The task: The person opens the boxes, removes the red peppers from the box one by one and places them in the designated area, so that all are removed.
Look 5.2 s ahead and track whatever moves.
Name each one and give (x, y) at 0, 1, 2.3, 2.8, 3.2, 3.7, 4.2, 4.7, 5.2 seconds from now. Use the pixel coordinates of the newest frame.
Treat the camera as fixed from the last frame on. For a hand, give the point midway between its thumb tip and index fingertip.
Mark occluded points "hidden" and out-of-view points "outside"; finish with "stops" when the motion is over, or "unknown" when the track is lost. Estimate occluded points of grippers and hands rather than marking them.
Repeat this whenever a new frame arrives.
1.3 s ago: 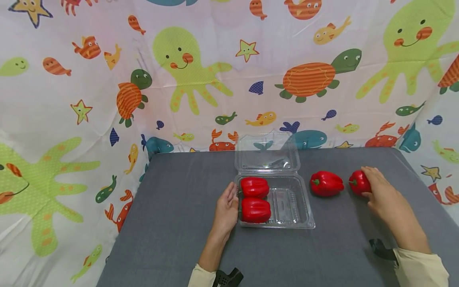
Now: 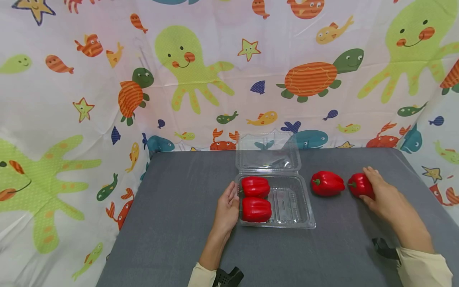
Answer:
right hand: (361, 183) (295, 189) (254, 206) (254, 207) (255, 208) (254, 208) (257, 210) (258, 207) (259, 205)

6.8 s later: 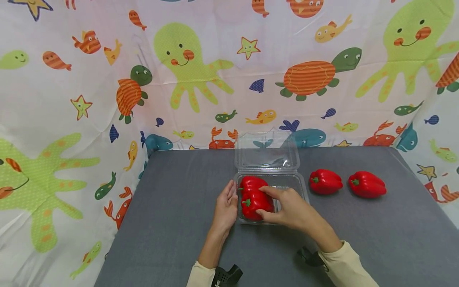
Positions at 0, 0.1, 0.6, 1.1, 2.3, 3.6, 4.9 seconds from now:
red bell pepper: (257, 205) (257, 205) (262, 201) (278, 195) (319, 191) (337, 203) (335, 207)
right hand: (260, 201) (260, 201) (265, 199) (280, 195) (323, 192) (338, 204) (335, 206)

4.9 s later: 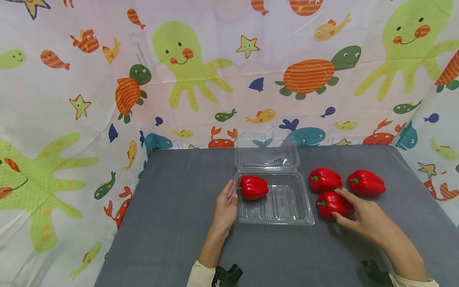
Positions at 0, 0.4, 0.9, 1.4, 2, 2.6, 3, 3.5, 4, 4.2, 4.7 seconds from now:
right hand: (335, 205) (335, 204) (338, 206) (336, 201) (311, 190) (285, 187) (271, 184) (256, 188) (250, 188) stops

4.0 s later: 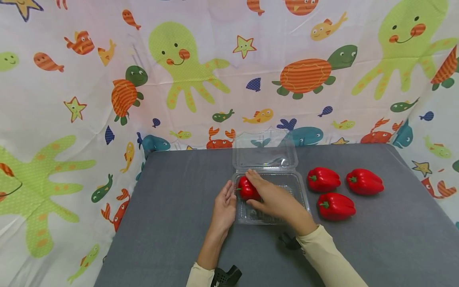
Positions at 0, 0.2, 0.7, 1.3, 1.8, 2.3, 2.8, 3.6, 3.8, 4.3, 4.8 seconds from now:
red bell pepper: (250, 188) (250, 188) (250, 188) (250, 188) (252, 187) (261, 184) (271, 182) (289, 181) (295, 181) (311, 180) (325, 180)
right hand: (249, 188) (249, 187) (250, 186) (251, 186) (255, 186) (264, 185) (273, 184) (291, 183) (296, 184) (312, 183) (326, 182)

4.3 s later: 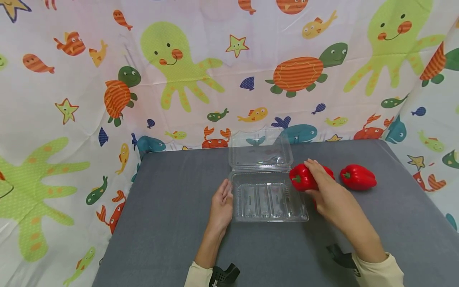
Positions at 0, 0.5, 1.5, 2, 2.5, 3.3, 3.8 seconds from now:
red bell pepper: (305, 177) (318, 177) (361, 184) (366, 193) (367, 198) stops
right hand: (306, 180) (320, 178) (362, 183) (366, 192) (368, 197) (366, 199) (364, 198)

